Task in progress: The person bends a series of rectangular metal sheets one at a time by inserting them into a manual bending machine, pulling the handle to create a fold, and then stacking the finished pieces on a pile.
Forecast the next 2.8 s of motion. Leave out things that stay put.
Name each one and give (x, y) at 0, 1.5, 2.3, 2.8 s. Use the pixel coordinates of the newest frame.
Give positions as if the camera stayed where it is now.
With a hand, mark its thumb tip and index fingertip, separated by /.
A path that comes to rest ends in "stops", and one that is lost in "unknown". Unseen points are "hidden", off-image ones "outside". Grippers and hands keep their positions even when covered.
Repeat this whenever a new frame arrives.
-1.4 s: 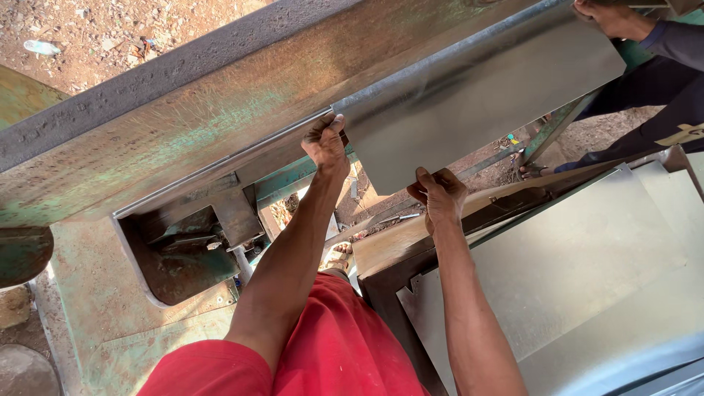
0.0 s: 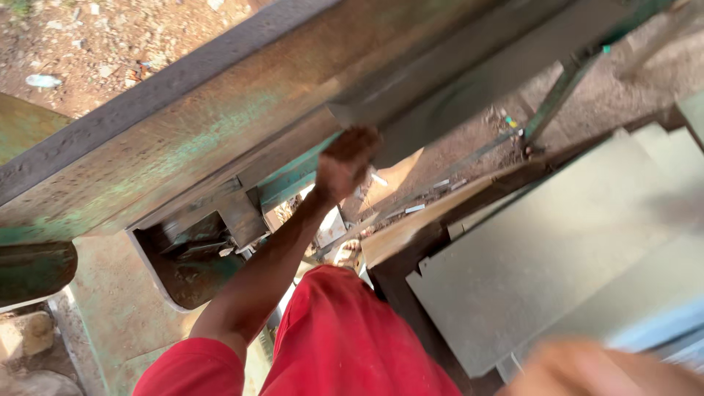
rectangular metal sheet: (479, 68) (461, 51) (460, 90) (461, 88)
left hand: (363, 154)/(378, 132) (372, 102)/(367, 123) (339, 121)/(336, 119) (336, 117)/(336, 121)
right hand: (561, 319)/(572, 291) (419, 147)/(401, 149) (409, 175)/(408, 167) (408, 172)/(409, 164)

